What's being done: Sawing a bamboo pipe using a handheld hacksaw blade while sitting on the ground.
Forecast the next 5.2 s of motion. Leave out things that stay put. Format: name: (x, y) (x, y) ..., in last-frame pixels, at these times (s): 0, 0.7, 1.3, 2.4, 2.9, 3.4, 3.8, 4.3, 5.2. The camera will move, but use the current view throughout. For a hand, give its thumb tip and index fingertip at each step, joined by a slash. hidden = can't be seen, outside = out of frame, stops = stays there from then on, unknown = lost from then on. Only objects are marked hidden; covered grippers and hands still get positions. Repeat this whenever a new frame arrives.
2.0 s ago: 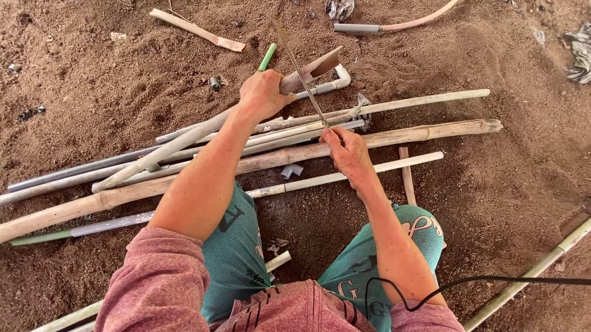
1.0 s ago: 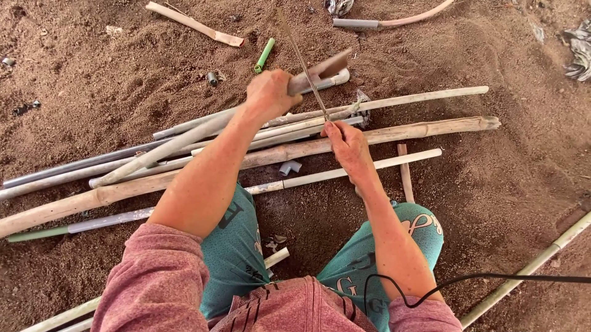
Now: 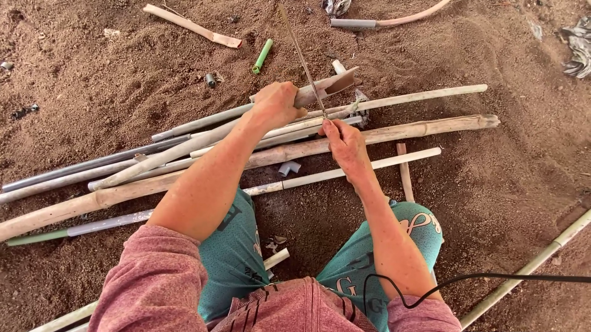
long grey pipe with split end: (220, 133) (218, 122) (218, 120) (216, 119) (219, 123) (218, 121) (219, 121) (221, 125) (222, 128)
left hand: (301, 112)/(293, 106) (297, 98)/(292, 92) (297, 96)/(289, 93) (294, 97)/(285, 95) (298, 102)/(290, 99) (297, 97)/(287, 93) (298, 99)/(291, 94) (299, 106)/(292, 101) (301, 110)/(293, 104)

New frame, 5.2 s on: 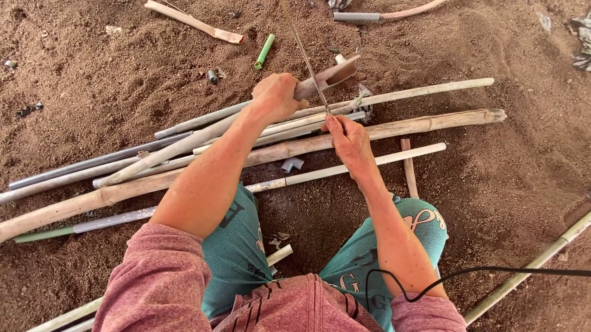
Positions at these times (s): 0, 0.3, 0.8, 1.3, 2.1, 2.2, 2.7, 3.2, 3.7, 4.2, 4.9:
long grey pipe with split end: (223, 125) (225, 126) (225, 125) (222, 117) (223, 118) (220, 115) (231, 122) (247, 125) (248, 122) (248, 118) (247, 127)
hacksaw: (319, 88) (321, 89) (320, 88) (321, 90) (320, 90) (320, 91) (333, 92) (350, 93) (347, 88) (351, 97) (347, 89)
left hand: (302, 107)/(294, 101) (305, 101)/(299, 99) (305, 107)/(295, 102) (303, 94)/(294, 92) (301, 95)/(294, 95) (298, 88)/(289, 87) (314, 101)/(308, 96) (332, 110)/(329, 106) (330, 100)/(320, 95) (328, 99)/(319, 96) (328, 107)/(320, 105)
right hand: (331, 117)/(325, 133) (331, 118)/(325, 133) (331, 119)/(325, 134) (333, 118)/(327, 134) (333, 118)/(326, 134) (331, 119)/(325, 135) (341, 122)/(334, 137) (362, 128)/(351, 142) (361, 124)/(351, 140) (365, 132)/(354, 145) (361, 123)/(353, 141)

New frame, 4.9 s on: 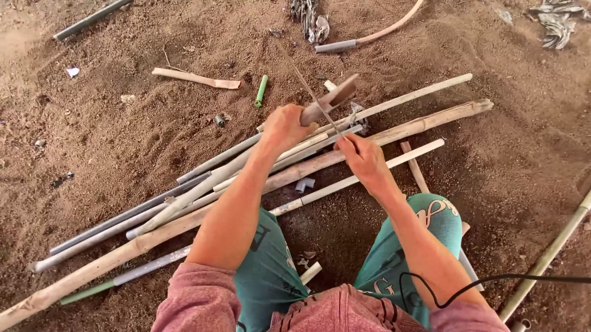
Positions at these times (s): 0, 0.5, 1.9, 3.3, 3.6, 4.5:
long grey pipe with split end: (240, 161) (239, 161) (223, 152) (222, 160) (212, 154) (219, 159)
hacksaw: (324, 112) (318, 108) (309, 109) (299, 112) stops
left hand: (312, 130)/(304, 129) (311, 130)/(302, 127) (291, 113)/(285, 113) (286, 125)/(282, 125) (276, 116)/(270, 116) (286, 127)/(281, 125)
right hand: (343, 139)/(339, 157) (336, 130)/(332, 149) (328, 136)/(324, 149) (315, 137)/(312, 151) stops

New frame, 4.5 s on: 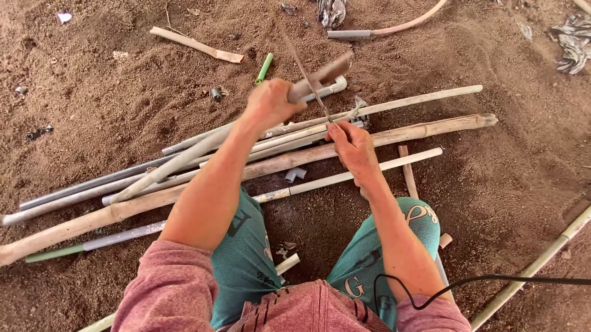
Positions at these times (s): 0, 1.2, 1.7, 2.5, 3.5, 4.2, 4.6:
left hand: (300, 109)/(295, 107) (295, 97)/(288, 92) (299, 103)/(294, 100) (303, 108)/(296, 107) (296, 97)/(293, 95) (303, 117)/(292, 115) (297, 97)/(291, 98)

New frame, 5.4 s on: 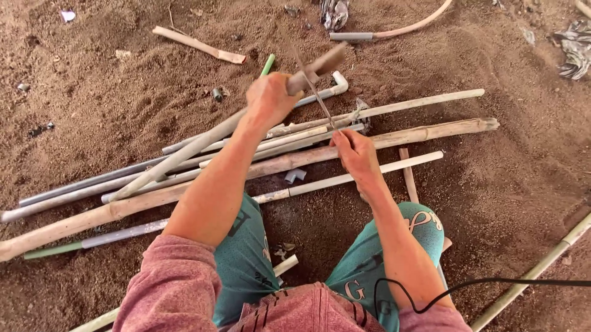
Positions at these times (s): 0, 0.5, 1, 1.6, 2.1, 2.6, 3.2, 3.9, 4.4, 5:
left hand: (293, 90)/(289, 94) (299, 99)/(295, 99) (293, 92)/(290, 93) (294, 92)/(292, 94) (293, 94)/(289, 95) (298, 106)/(295, 104) (293, 97)/(289, 96) (282, 88)/(279, 87) (297, 100)/(291, 94) (301, 108)/(295, 107)

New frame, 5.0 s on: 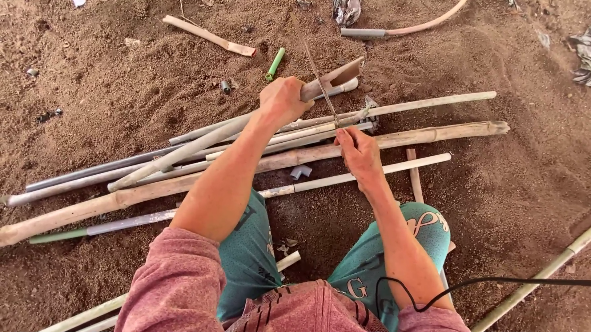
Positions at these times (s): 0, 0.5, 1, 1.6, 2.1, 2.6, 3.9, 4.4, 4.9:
long grey pipe with split end: (234, 127) (234, 123) (239, 126) (235, 122) (236, 123) (227, 115) (237, 127) (233, 119) (238, 125)
left hand: (308, 104)/(301, 103) (304, 92)/(300, 93) (309, 103)/(305, 99) (306, 96)/(301, 96) (307, 100)/(303, 101) (295, 82)/(294, 84) (312, 106)/(306, 106) (302, 87)/(297, 87) (310, 100)/(305, 99)

